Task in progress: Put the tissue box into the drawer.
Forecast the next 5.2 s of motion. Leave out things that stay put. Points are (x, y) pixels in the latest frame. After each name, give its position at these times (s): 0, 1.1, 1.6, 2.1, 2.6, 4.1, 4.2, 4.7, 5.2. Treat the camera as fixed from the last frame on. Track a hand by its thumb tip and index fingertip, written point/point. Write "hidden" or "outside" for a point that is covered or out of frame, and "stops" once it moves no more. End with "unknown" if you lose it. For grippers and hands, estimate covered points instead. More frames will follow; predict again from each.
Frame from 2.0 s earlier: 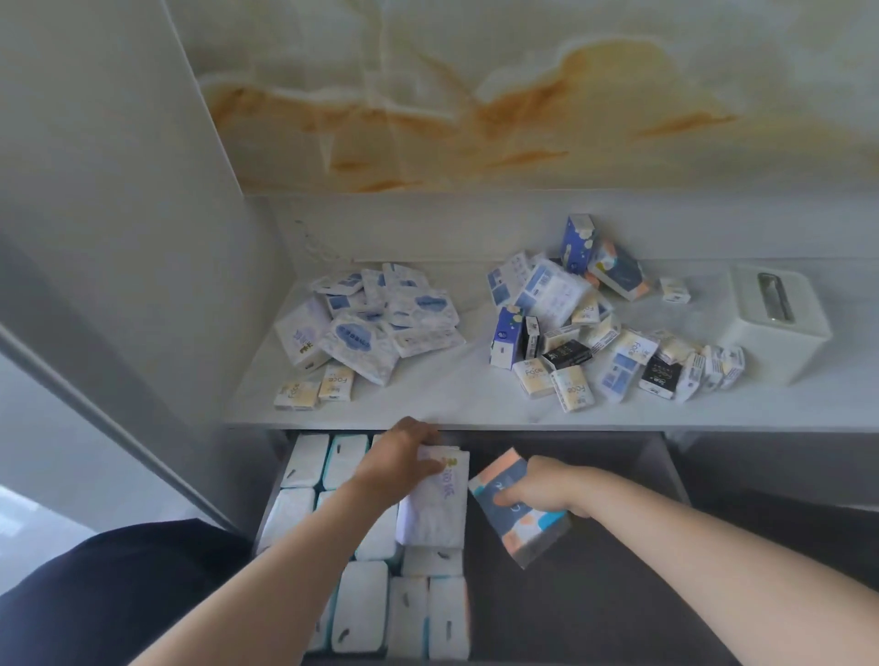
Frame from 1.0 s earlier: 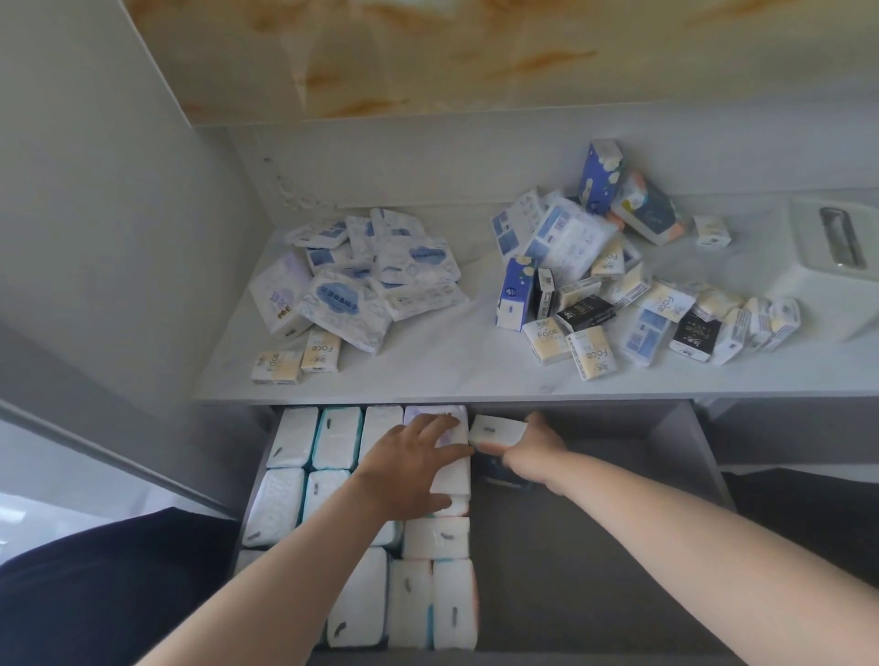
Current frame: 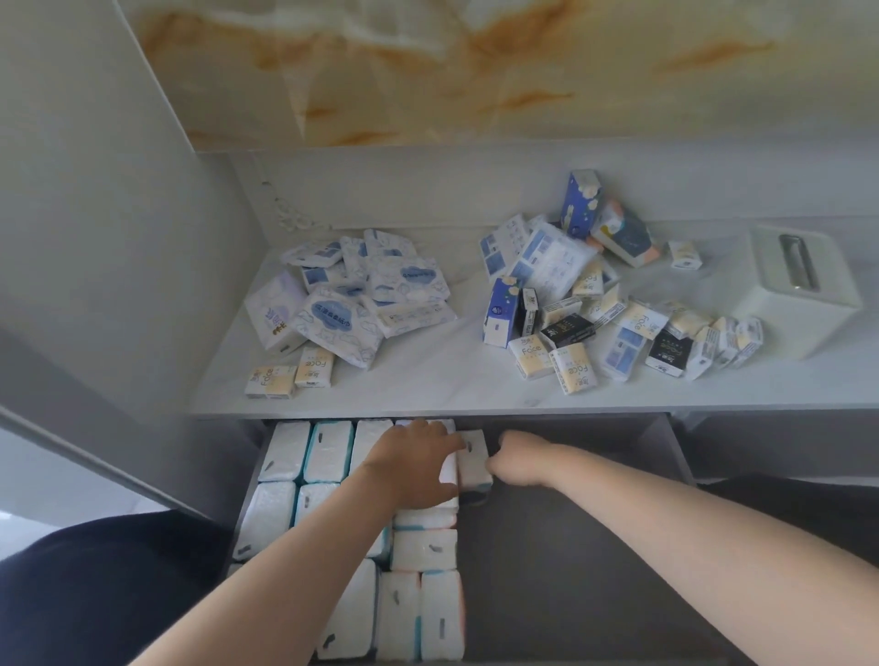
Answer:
navy, orange and white tissue pack: (626, 233) (612, 224) (595, 218) (526, 227) (513, 214) (429, 480) (428, 476) (465, 484) (528, 578)
navy, orange and white tissue pack: hidden (590, 216) (590, 216) (563, 229) (560, 215) (493, 525) (482, 519) stops
blue floral tissue pack: (581, 203) (581, 203) (561, 184) (443, 244) stops
left hand: (459, 483)/(463, 438) (575, 245)/(558, 262) (562, 233)/(582, 194) (508, 245)/(513, 208) (496, 238)/(495, 201) (437, 481)/(418, 451) (434, 476)/(412, 453) (459, 482)/(448, 461) (493, 561)/(496, 511)
right hand: (490, 464)/(497, 471) (611, 258)/(638, 212) (597, 238)/(610, 215) (573, 237)/(583, 225) (552, 224)/(583, 214) (481, 536)/(507, 527) (475, 536)/(492, 526) (513, 478)/(505, 485) (532, 558)/(518, 542)

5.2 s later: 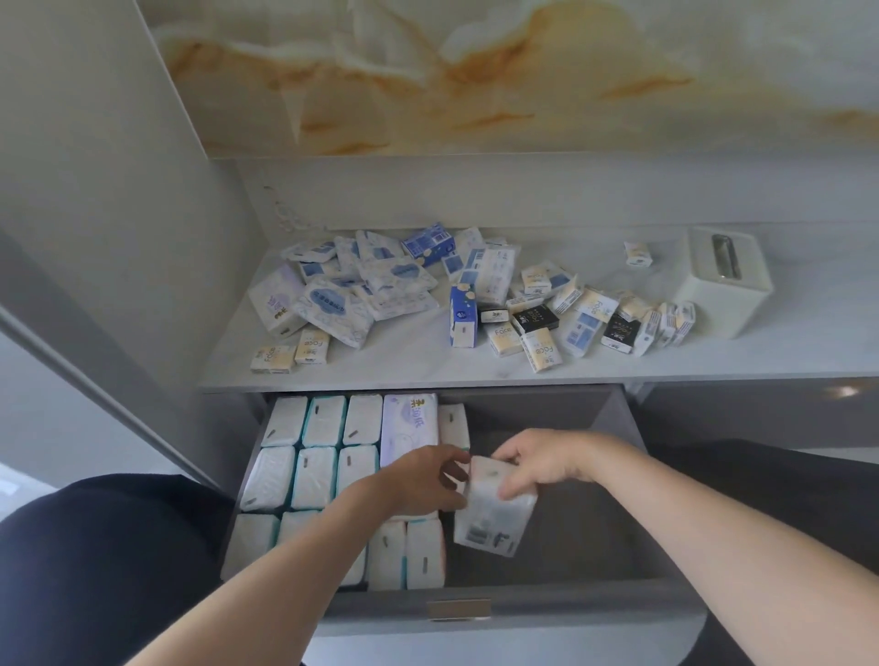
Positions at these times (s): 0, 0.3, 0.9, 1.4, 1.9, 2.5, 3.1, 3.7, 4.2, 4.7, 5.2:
navy, orange and white tissue pack: (496, 507) (501, 536) (465, 545) (470, 550) (470, 550) (470, 550) (470, 550) (470, 550) (470, 550) (460, 550) (470, 542)
lavender tissue pack: (277, 298) (277, 298) (277, 298) (277, 298) (278, 294) (279, 289) (295, 271) (415, 493) (401, 532) (402, 532) (414, 524)
left hand: (468, 500)/(471, 463) (432, 512)/(462, 496) (432, 517)/(460, 493) (451, 395)/(465, 393) (297, 291)/(296, 262) (293, 298)/(282, 309) (291, 282)/(295, 268) (400, 466)/(398, 446) (426, 510)/(437, 454) (422, 532)/(441, 450) (450, 421)/(454, 406)
right hand: (500, 495)/(489, 485) (495, 539)/(508, 518) (463, 535)/(470, 523) (483, 377)/(479, 390) (364, 317)/(352, 292) (305, 309)/(297, 276) (305, 260)/(315, 242) (419, 458)/(420, 449) (440, 501)/(437, 510) (463, 547)/(475, 546) (486, 408)/(493, 422)

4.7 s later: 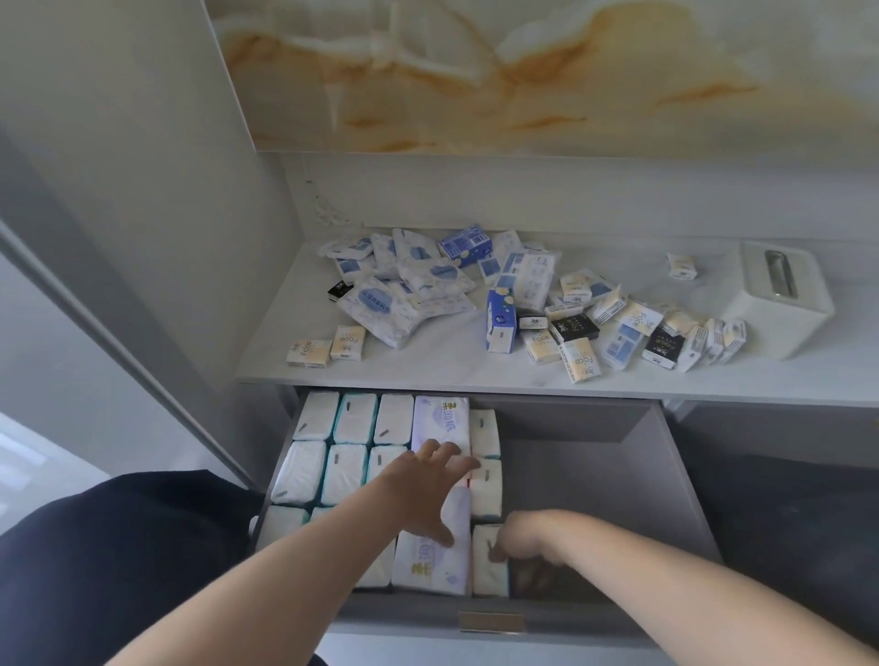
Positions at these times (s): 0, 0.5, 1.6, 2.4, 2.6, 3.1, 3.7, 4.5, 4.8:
blue floral tissue pack: (501, 320) (501, 320) (479, 261) (504, 262) (507, 262) (544, 355) (572, 471) (539, 452) (528, 444)
blue floral tissue pack: (466, 246) (466, 246) (466, 246) (472, 236) (465, 237) (493, 328) (545, 453) (513, 432) (508, 440)
left hand: (451, 539)/(473, 457) (486, 428)/(489, 413) (471, 254)/(471, 243) (481, 247)/(457, 231) (476, 248)/(453, 233) (501, 331)/(495, 318) (542, 474)/(559, 415) (511, 442)/(524, 420) (502, 441)/(512, 420)
right hand: (492, 558)/(503, 557) (524, 417)/(529, 432) (483, 251)/(481, 253) (509, 252)/(513, 251) (513, 248)/(516, 245) (554, 336)/(553, 354) (579, 458)/(578, 458) (542, 468)/(562, 444) (524, 472)/(529, 461)

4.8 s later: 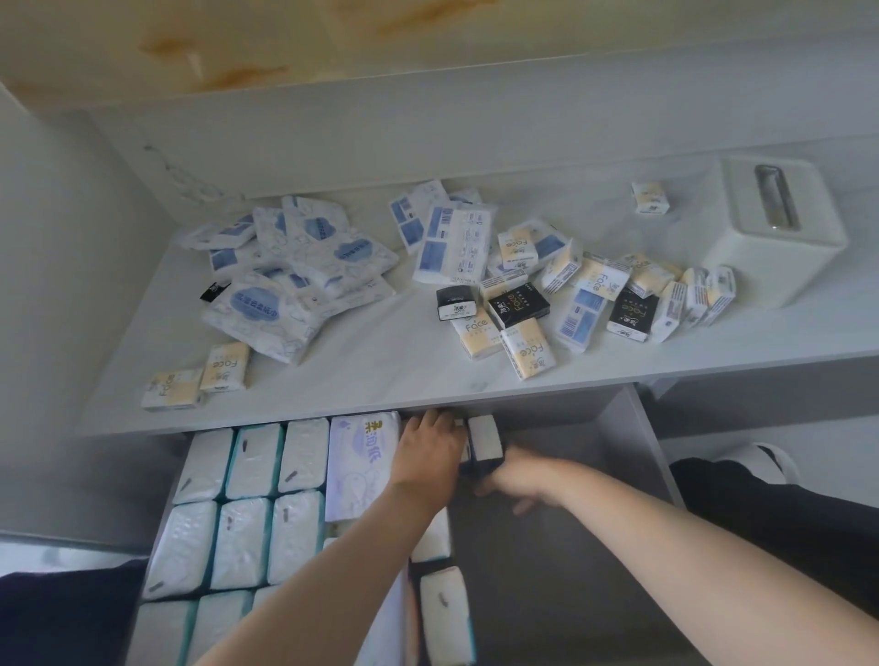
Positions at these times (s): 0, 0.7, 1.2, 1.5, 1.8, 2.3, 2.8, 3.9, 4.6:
bunch of white wipe packets with blue ovals: (346, 265) (346, 265) (346, 265) (325, 262) (326, 266) (332, 306) (483, 490) (525, 654) (517, 657)
bunch of white wipe packets with blue ovals: (262, 314) (262, 314) (262, 314) (294, 314) (304, 315) (290, 306) stops
left hand: (448, 455)/(458, 425) (445, 443)/(460, 425) (293, 327)/(301, 304) (239, 315)/(227, 278) (243, 313)/(235, 281) (334, 331)/(295, 257) (472, 499)/(453, 448) (467, 611)/(480, 590) (496, 647)/(493, 622)
right hand: (478, 487)/(486, 468) (495, 460)/(493, 435) (356, 334)/(342, 315) (341, 323)/(330, 244) (331, 292)/(312, 251) (350, 316)/(338, 276) (513, 491)/(509, 482) (497, 624)/(504, 637) (537, 603)/(539, 620)

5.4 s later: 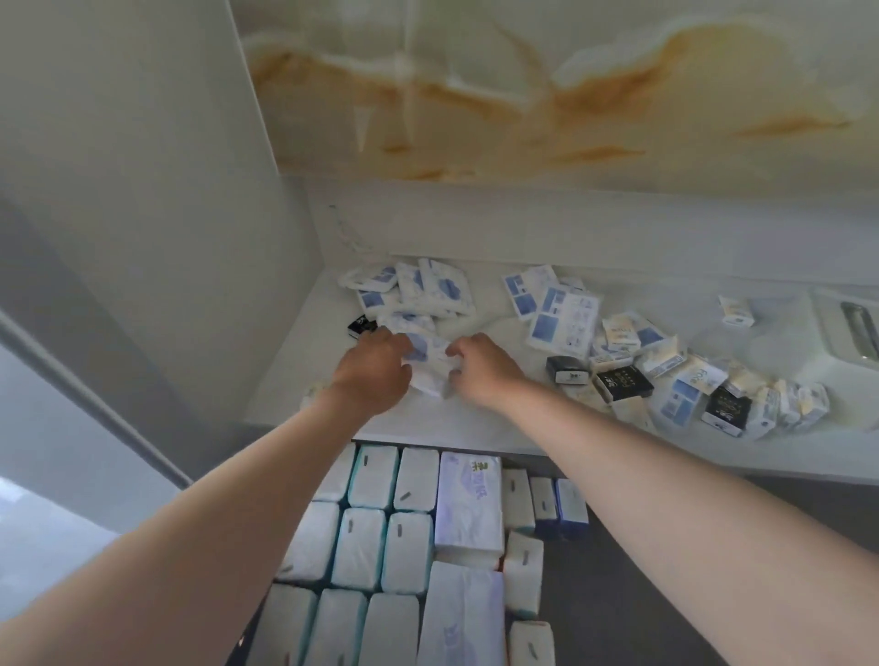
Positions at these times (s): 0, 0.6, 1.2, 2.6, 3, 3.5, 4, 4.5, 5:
bunch of white wipe packets with blue ovals: (426, 357) (438, 292) (422, 293) (601, 538) (591, 597) (586, 646) (591, 653) stops
left hand: (403, 364)/(407, 343) (393, 286)/(384, 272) (404, 288)/(409, 279) (603, 556)/(599, 506) (588, 621)/(589, 564) (572, 606)/(543, 584) (580, 635)/(574, 606) (589, 572)/(590, 566) (566, 348)/(567, 341)
right hand: (451, 372)/(450, 351) (438, 283)/(450, 289) (418, 281)/(419, 290) (634, 558)/(621, 507) (627, 612)/(616, 588) (586, 644)/(577, 610) (615, 622)/(613, 650) (576, 571)/(568, 578) (615, 354)/(589, 353)

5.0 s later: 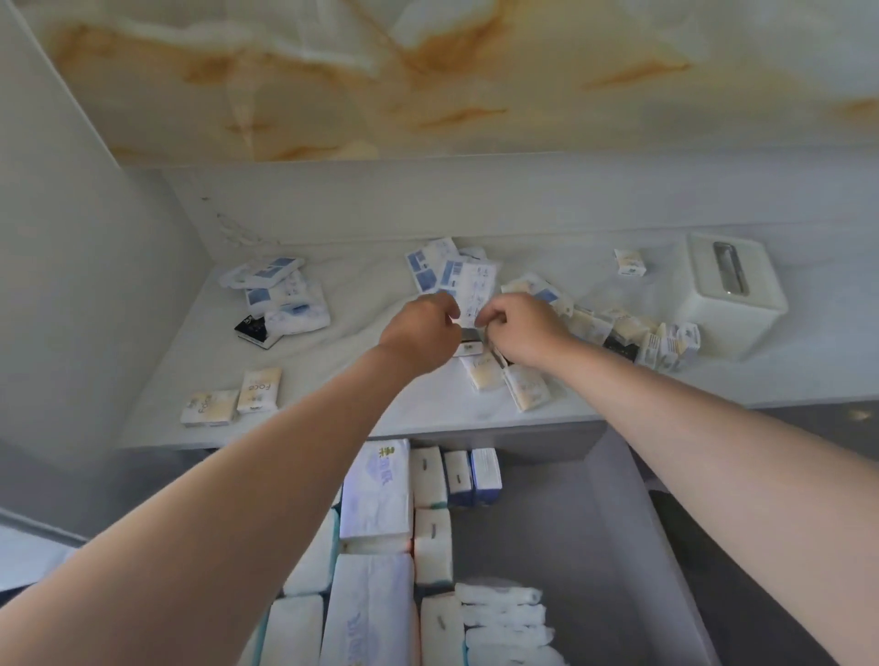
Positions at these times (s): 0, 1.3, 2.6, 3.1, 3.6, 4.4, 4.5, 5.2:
bunch of white packets with blue squares: (467, 287) (430, 272) (483, 493) (500, 526) (505, 556) (501, 589) (503, 587) (481, 579)
left hand: (450, 321)/(453, 314) (417, 281)/(417, 282) (465, 495)/(453, 450) (497, 543)/(494, 494) (494, 558)/(497, 515) (500, 570)/(482, 538) (496, 569)/(483, 540) (332, 382)/(334, 365)
right hand: (496, 321)/(473, 324) (451, 281)/(455, 261) (503, 484)/(481, 435) (534, 528)/(502, 503) (511, 545)/(500, 531) (487, 552)/(487, 564) (489, 542)/(491, 561) (358, 383)/(341, 383)

